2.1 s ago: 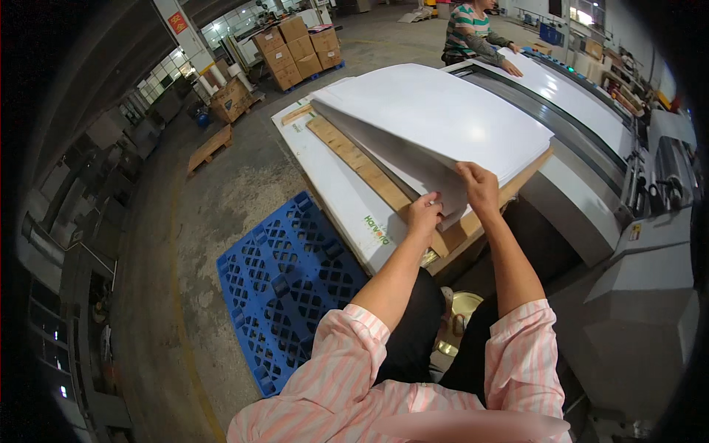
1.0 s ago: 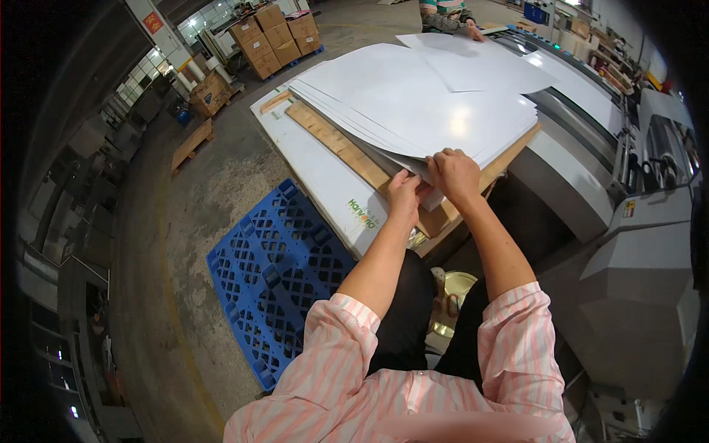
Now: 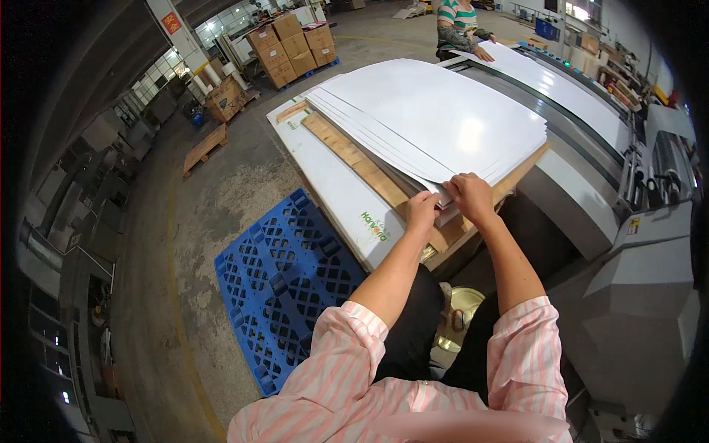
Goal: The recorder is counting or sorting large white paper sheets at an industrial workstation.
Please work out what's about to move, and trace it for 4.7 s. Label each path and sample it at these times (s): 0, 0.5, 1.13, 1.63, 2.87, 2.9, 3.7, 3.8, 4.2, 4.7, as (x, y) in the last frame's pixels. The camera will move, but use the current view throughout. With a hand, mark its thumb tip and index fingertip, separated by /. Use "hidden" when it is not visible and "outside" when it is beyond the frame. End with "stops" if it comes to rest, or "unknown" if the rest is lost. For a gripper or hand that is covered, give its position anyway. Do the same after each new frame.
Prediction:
stack of large white paper sheets: (432, 120) (428, 116) (423, 121) (433, 125) (440, 123) (442, 122) (453, 117) (451, 118) (443, 125) (440, 125)
left hand: (436, 195)/(440, 200) (432, 199)/(433, 189) (431, 192)/(429, 186) (430, 190)/(433, 187) (438, 198)/(442, 199) (440, 198)/(444, 199) (428, 196)/(431, 190) (428, 196)/(431, 190) (436, 198)/(441, 193) (420, 188)/(424, 188)
right hand: (448, 185)/(456, 190) (447, 169)/(452, 172) (447, 194)/(455, 196) (445, 184)/(454, 191) (449, 192)/(454, 193) (450, 193)/(456, 193) (445, 167)/(450, 171) (441, 180)/(446, 182) (442, 203)/(448, 196) (437, 193)/(443, 196)

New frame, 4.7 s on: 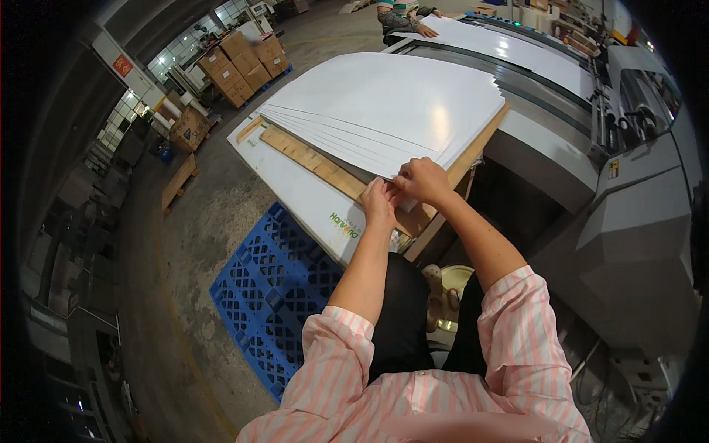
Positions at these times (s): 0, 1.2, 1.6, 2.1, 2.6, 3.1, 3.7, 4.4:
stack of large white paper sheets: (388, 111) (406, 101) (413, 107) (409, 107) (403, 101) (410, 106) (413, 105) (418, 104)
left hand: (381, 178)/(386, 177) (373, 181)/(378, 177) (375, 177)/(379, 177) (364, 165)/(375, 167) (370, 181)/(372, 171) (362, 172)/(359, 168) (369, 167)/(375, 171) (370, 171)/(373, 171)
right hand: (399, 179)/(406, 181) (384, 162)/(393, 164) (392, 176)/(397, 176) (386, 176)/(393, 172) (377, 149)/(380, 145) (382, 176)/(385, 172) (391, 182)/(397, 178) (375, 166)/(382, 163)

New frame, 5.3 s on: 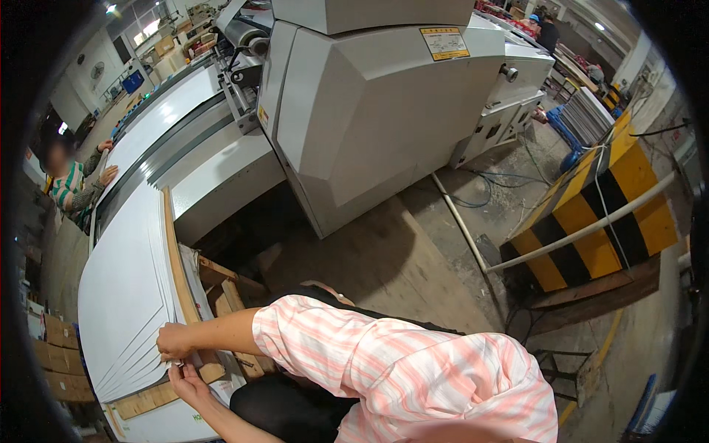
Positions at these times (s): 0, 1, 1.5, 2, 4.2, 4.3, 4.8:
stack of large white paper sheets: (124, 293) (123, 298) (122, 292) (125, 295) (118, 327) stops
right hand: (164, 362)/(171, 354) (155, 363)/(154, 358) (130, 339)/(138, 343) (165, 361)/(170, 355) (160, 346)/(156, 343) (158, 351)/(154, 348) (161, 349)/(160, 344)

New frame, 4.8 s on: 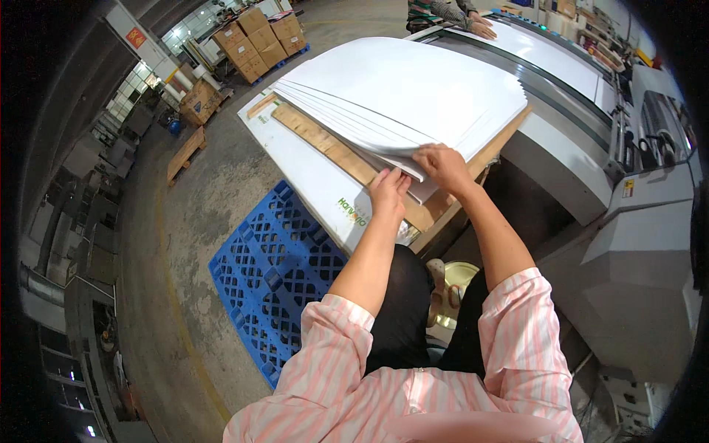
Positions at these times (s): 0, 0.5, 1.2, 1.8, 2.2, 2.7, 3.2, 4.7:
left hand: (396, 170)/(390, 165) (403, 168)/(397, 165) (401, 164)/(394, 161) (407, 167)/(410, 169) (404, 165)/(405, 158) (406, 169)/(401, 157) (406, 165)/(411, 170) (403, 165)/(407, 162)
right hand: (420, 153)/(421, 150) (435, 166)/(422, 158) (428, 157)/(431, 154) (425, 165)/(430, 166) (426, 170)/(426, 160) (426, 154)/(431, 151) (424, 152)/(424, 145) (422, 154)/(428, 151)

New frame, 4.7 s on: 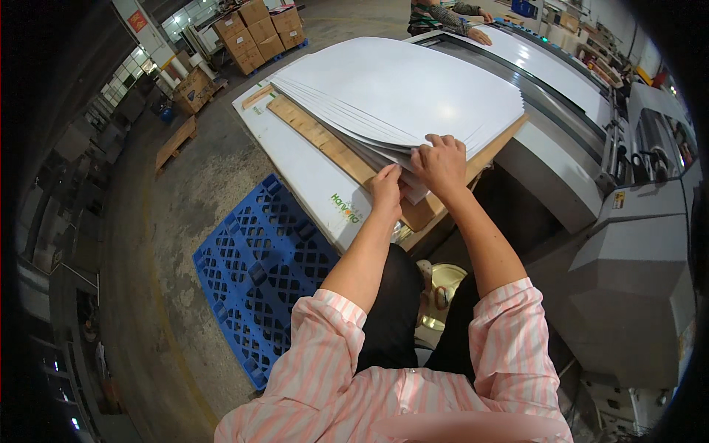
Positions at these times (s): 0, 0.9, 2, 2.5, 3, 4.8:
left hand: (397, 165)/(401, 162) (403, 173)/(406, 176) (400, 162)/(406, 161) (406, 170)/(403, 162) (397, 168)/(391, 164) (406, 174)/(408, 179)
right hand: (418, 155)/(423, 153) (435, 126)/(426, 135) (419, 149)/(419, 150) (422, 165)/(416, 158) (426, 171)/(417, 164) (430, 139)/(426, 142)

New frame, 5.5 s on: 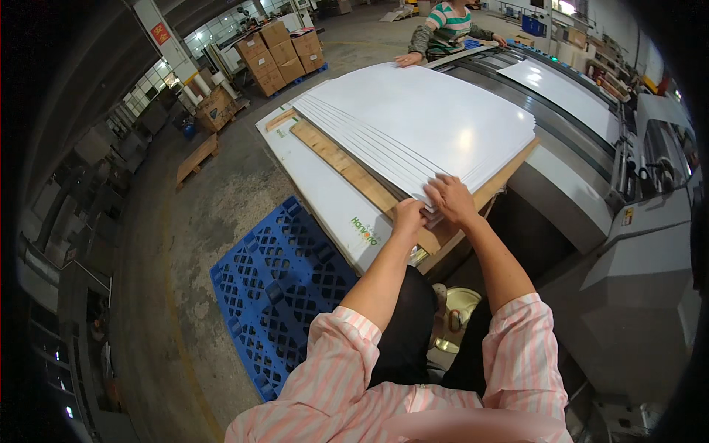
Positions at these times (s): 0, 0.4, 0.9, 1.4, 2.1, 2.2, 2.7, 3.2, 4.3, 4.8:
right hand: (431, 190)/(432, 182) (429, 199)/(431, 195) (429, 198)/(431, 194) (430, 199)/(432, 196) (433, 199)/(433, 198) (435, 199)/(434, 198) (435, 198)/(440, 195) (438, 197)/(441, 192) (436, 205)/(438, 198) (436, 204)/(438, 197)

